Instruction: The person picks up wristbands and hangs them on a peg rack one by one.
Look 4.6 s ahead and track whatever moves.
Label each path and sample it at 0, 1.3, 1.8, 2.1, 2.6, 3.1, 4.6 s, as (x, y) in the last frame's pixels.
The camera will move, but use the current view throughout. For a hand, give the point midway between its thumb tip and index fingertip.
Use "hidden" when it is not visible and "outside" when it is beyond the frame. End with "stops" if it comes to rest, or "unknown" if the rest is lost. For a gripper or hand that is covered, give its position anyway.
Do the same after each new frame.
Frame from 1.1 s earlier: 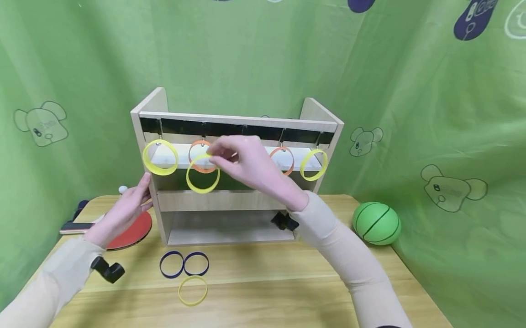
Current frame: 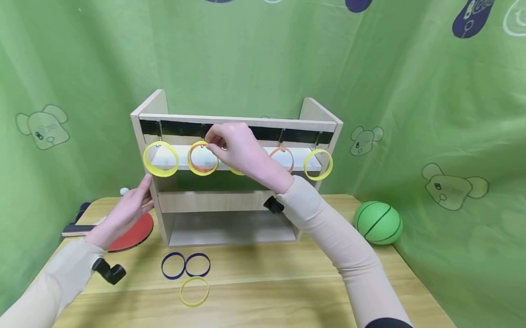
yellow wristband: (195, 292) (195, 292) (195, 292) (194, 291) (200, 295) (199, 297) (243, 158)
right hand: (222, 146) (222, 263) (220, 279) (219, 282) (220, 278) (216, 281) (262, 146)

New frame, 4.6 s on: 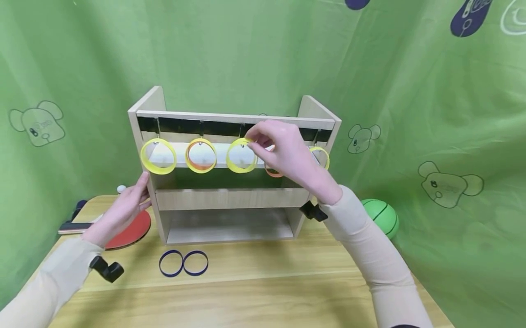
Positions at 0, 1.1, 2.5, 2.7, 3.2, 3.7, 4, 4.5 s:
dark blue wristband: (196, 263) (196, 263) (196, 263) (196, 262) (207, 264) (221, 242) (238, 223) (269, 179)
right hand: (261, 144) (253, 175) (218, 255) (218, 255) (222, 249) (237, 227) (255, 208) (288, 166)

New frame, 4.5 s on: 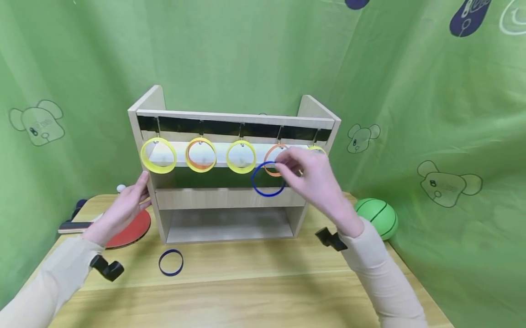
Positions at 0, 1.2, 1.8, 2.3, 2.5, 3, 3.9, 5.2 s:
dark blue wristband: (269, 179) (278, 159) stops
dark blue wristband: (171, 262) (171, 262) (171, 262) (171, 262) (171, 262) (171, 262) (192, 262) (288, 189)
right hand: (288, 166) (300, 145) (240, 218) (208, 255) (204, 255) (195, 257) (208, 248) (308, 176)

